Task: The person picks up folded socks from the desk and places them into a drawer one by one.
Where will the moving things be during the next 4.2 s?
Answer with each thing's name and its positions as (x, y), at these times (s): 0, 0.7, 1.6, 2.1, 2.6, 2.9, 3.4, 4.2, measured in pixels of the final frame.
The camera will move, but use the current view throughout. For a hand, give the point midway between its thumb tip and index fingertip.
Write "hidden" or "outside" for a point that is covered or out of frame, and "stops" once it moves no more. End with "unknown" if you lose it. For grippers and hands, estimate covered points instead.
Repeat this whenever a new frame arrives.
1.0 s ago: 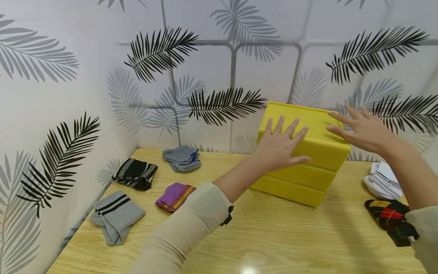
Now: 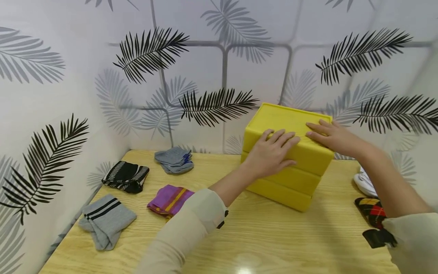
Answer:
yellow plastic drawer cabinet: (287, 151) (278, 151) (275, 149) (269, 147) (266, 145) (263, 143) (263, 141) (258, 139)
yellow drawer with white handle: hidden hidden (317, 157) (300, 158) (279, 157) (268, 155) (265, 154) (259, 151)
left hand: (292, 150) (283, 152) (304, 156) (282, 155) (258, 149) (248, 145) (251, 146) (246, 144)
right hand: (301, 135) (296, 131) (304, 128) (295, 130) (284, 134) (279, 138) (275, 147) (269, 144)

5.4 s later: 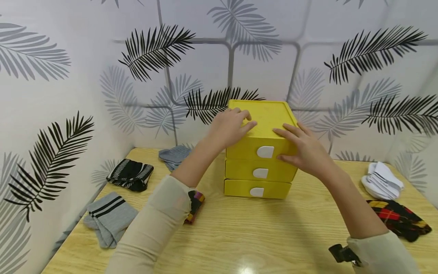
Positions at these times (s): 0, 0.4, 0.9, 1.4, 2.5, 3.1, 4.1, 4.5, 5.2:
yellow drawer with white handle: (264, 151) (264, 149) (264, 149) (264, 149) (265, 152) (268, 160) (270, 168) (271, 172) (273, 179)
left hand: (251, 124) (245, 111) (240, 112) (239, 112) unknown

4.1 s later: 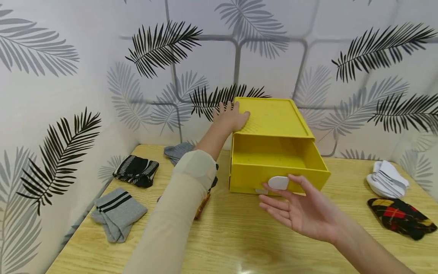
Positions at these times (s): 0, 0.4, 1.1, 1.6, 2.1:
yellow drawer with white handle: (277, 165) (279, 170) (281, 176) (281, 177) (281, 181)
right hand: (274, 176) (276, 184) (277, 196) (278, 198) (278, 204)

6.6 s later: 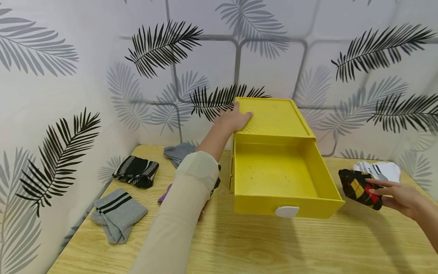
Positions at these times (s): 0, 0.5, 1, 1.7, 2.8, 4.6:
black, red and yellow argyle socks: (359, 180) (357, 167) (350, 150) (295, 161) (257, 175) (257, 176)

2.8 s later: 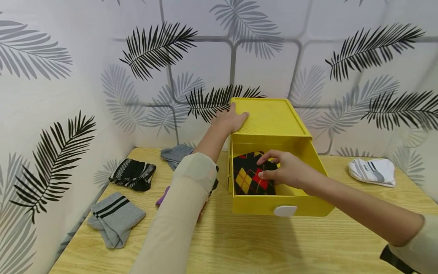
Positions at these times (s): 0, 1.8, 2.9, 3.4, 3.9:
white socks with black stripes: (372, 171) hidden hidden hidden (341, 173)

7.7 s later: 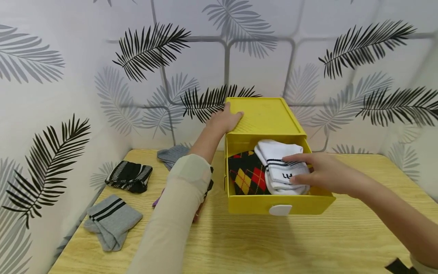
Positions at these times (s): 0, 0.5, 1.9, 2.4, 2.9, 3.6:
yellow drawer with white handle: (276, 198) (276, 198) (275, 198) (275, 192) (271, 169) (266, 153)
black, red and yellow argyle socks: (248, 174) (248, 174) (248, 174) (248, 169) (246, 152) (247, 138)
white socks with black stripes: (282, 167) (285, 168) (287, 169) (287, 165) (283, 150) (277, 138)
right hand: (281, 167) (293, 160) (264, 214) (270, 198) (265, 175) (258, 152)

